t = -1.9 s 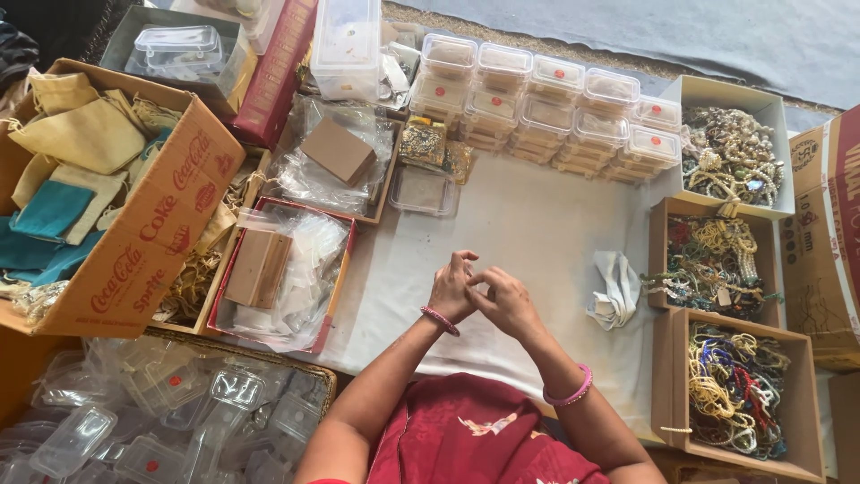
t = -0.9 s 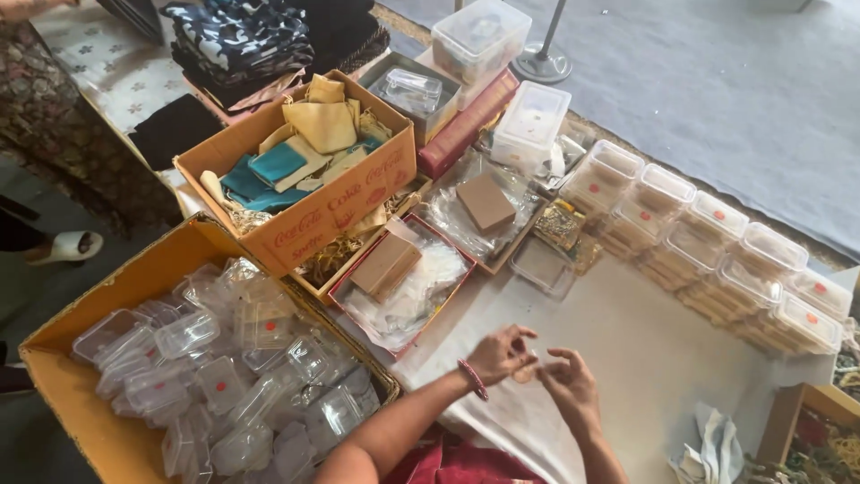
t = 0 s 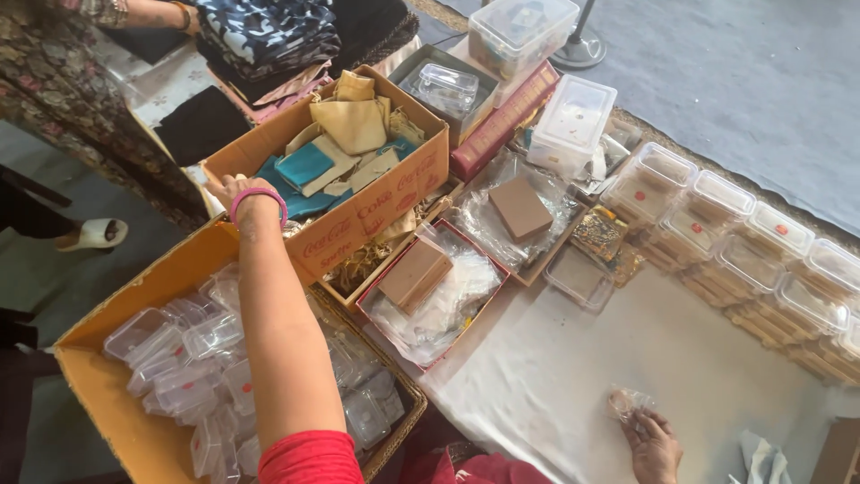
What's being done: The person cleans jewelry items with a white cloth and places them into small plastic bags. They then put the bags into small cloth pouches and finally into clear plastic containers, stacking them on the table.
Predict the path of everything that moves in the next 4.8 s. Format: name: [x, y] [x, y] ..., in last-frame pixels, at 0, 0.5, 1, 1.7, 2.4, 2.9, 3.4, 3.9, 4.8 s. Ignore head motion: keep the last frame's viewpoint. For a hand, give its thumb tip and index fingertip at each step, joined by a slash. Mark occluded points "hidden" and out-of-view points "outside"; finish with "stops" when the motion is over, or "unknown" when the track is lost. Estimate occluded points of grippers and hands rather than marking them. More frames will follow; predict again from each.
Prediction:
small clear plastic bag with jewelry: [628, 402] [621, 411] [613, 412] [566, 415] hidden hidden hidden hidden hidden
beige cloth pouch: hidden [318, 125] [574, 371] [561, 359] [564, 362] [565, 351] [564, 354] [567, 364] [567, 361]
left hand: [268, 198]/[258, 193] [318, 140]/[310, 134] [566, 344]/[577, 331] [560, 395]/[557, 388] [546, 404]/[556, 383] [553, 388]/[556, 373] [553, 395]/[562, 374] [545, 393]/[554, 385] [534, 387]/[543, 369]
right hand: [644, 416]/[647, 409] [639, 421]/[640, 414] [627, 422]/[628, 417] [578, 420]/[580, 416] [548, 429]/[561, 405] [551, 408]/[560, 390] [547, 414]/[559, 390] [538, 407]/[555, 386] [545, 431]/[553, 405]

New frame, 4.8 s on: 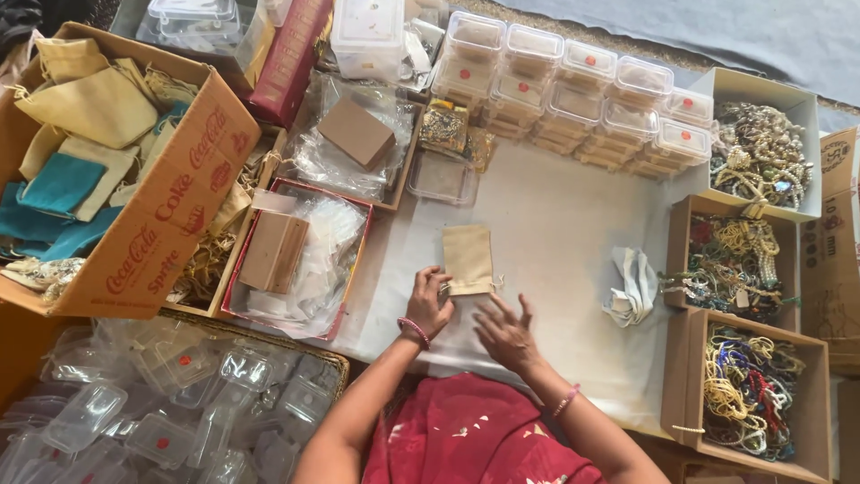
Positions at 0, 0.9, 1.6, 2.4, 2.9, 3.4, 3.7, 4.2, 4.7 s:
beige cloth pouch: [468, 259] [465, 252] [463, 285] [482, 233] [475, 295] [470, 288] [471, 290] [475, 289] [479, 287]
left hand: [448, 298]/[449, 277] [458, 284]/[460, 279] [460, 314]/[468, 303] [470, 258]/[475, 253] [450, 314]/[458, 317] [464, 314]/[461, 307] [464, 334]/[462, 320] [465, 280]/[464, 273] [468, 290]/[473, 275]
right hand: [474, 328]/[472, 303] [480, 288]/[474, 283] [481, 310]/[475, 302] [502, 258]/[495, 255] [491, 324]/[479, 316] [488, 325]/[474, 312] [489, 321]/[479, 313] [484, 279]/[480, 271] [479, 296]/[475, 273]

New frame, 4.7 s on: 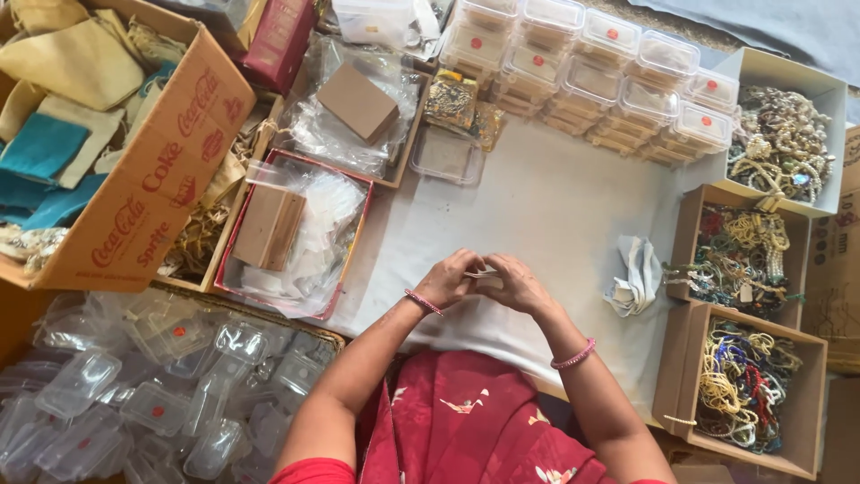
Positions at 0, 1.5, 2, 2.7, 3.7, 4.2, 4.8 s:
beige cloth pouch: [484, 278] [521, 265] [504, 251] [569, 215] [482, 258] stops
clear plastic container with red sticker: hidden [205, 363] [465, 249] [486, 259] [487, 250] [484, 249] [477, 257]
left hand: [472, 280]/[479, 266] [237, 340]/[191, 372] [470, 258]/[439, 225] [470, 287]/[465, 230] [471, 293]/[470, 271] [472, 285]/[466, 268] [466, 293]/[471, 260]
right hand: [483, 287]/[480, 263] [526, 262]/[521, 247] [501, 276]/[497, 250] [554, 233]/[557, 217] [483, 284]/[483, 275] [483, 281]/[488, 270] [483, 284]/[493, 266]

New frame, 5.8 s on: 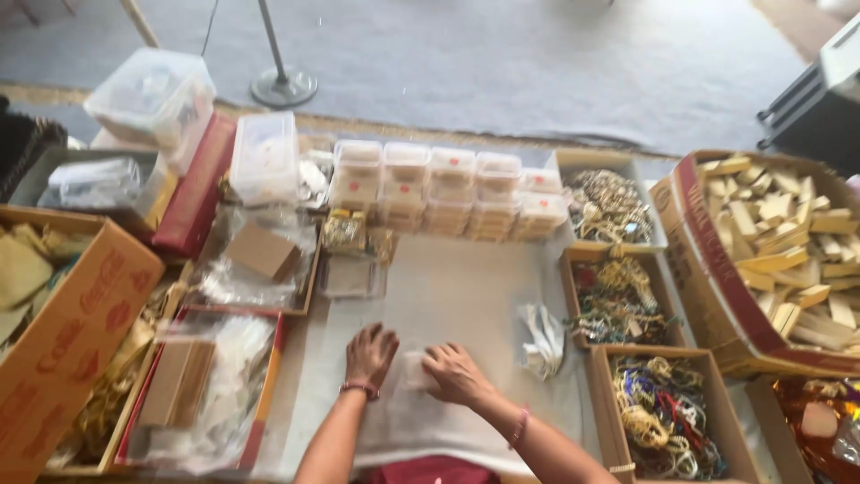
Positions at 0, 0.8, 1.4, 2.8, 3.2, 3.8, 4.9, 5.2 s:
clear plastic container with red sticker: [421, 370] [405, 201] [352, 181] stops
white cleaning cloth: [542, 340] [542, 340] [542, 340] [542, 340] [542, 340] [528, 329] [379, 349] [428, 311]
clear bead necklace: hidden hidden hidden [607, 308] [491, 330] [378, 377] [364, 362] [396, 355]
left hand: [399, 342]/[391, 331] [417, 356]/[403, 334] [409, 354]/[393, 331] [402, 358]/[395, 337] [395, 366]/[392, 346] [359, 393]/[350, 376] [352, 362]/[351, 353] [355, 364]/[355, 359]
right hand: [430, 387]/[429, 362] [414, 215]/[411, 194] [357, 218]/[358, 195] [595, 297]/[602, 285] [495, 308]/[500, 297] [527, 348]/[532, 333] [427, 371]/[416, 365] [453, 344]/[449, 335]

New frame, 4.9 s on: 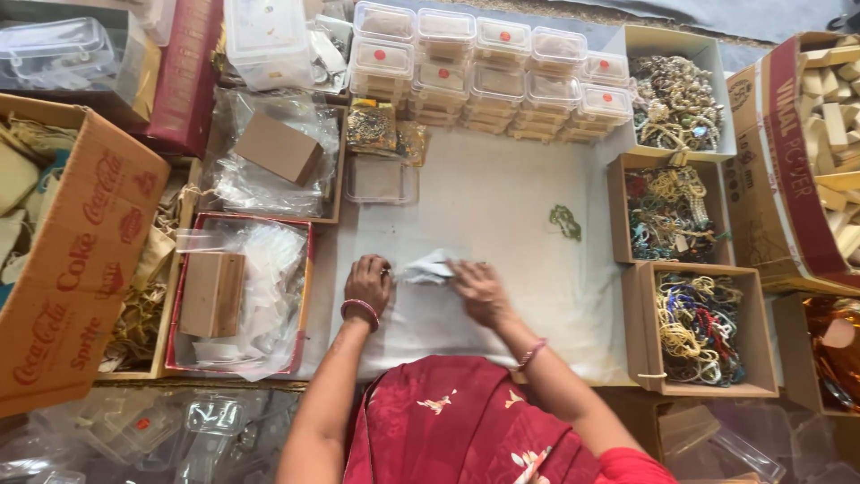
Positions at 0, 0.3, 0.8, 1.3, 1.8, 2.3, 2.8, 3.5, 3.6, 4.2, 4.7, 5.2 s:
white cleaning cloth: [429, 269] [479, 227] [498, 249] [498, 249] [462, 223] [482, 238] [462, 249] [496, 232] [512, 223] [487, 233] [485, 244] [448, 235]
clear bead necklace: [399, 273] [433, 266] [433, 262] [418, 265] [424, 264] [435, 261] [423, 262] [450, 258] [449, 257] [441, 259] [441, 258] [426, 261]
green bead necklace: [564, 222] [564, 222] [570, 213] [642, 199] hidden hidden hidden hidden hidden hidden hidden hidden
left hand: [387, 273]/[386, 264] [390, 275]/[390, 270] [392, 272]/[393, 268] [388, 271]/[391, 266] [393, 271]/[392, 261] [397, 273]/[396, 265] [408, 282]/[401, 256] [414, 291]/[407, 257] [414, 293]/[407, 259] [410, 287]/[401, 256] [411, 293]/[411, 261] [410, 294]/[406, 266]
right hand: [466, 283]/[455, 276] [492, 256]/[487, 246] [543, 212]/[539, 212] [632, 203]/[632, 199] [465, 251]/[455, 233] [506, 259]/[490, 242] [489, 267]/[467, 251] [509, 258]/[494, 243] [514, 253]/[503, 235] [504, 258]/[488, 240] [503, 270]/[488, 252] [478, 260]/[457, 239]

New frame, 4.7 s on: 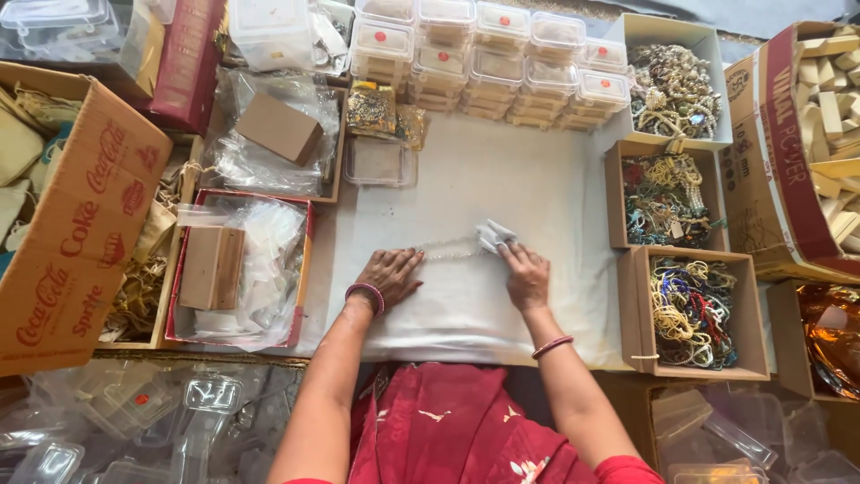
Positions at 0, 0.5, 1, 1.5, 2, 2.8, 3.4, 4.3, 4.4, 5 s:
white cleaning cloth: [494, 237] [457, 227] [438, 226] [555, 243] stops
left hand: [419, 283]/[420, 251] [419, 284]/[415, 255] [419, 287]/[419, 250] [420, 244]/[407, 224] [444, 221]/[449, 232] [445, 203]/[446, 211] [446, 237]/[445, 216] [449, 242]/[446, 242] [449, 240]/[445, 238] [459, 255]/[456, 249]
right hand: [512, 263]/[497, 245] [487, 253]/[466, 231] [467, 257]/[449, 239] [465, 241]/[460, 225] [459, 229]/[464, 227] [460, 229]/[460, 229] [457, 243]/[459, 236] [459, 246]/[457, 235] [461, 247]/[457, 236] [470, 233]/[447, 230]

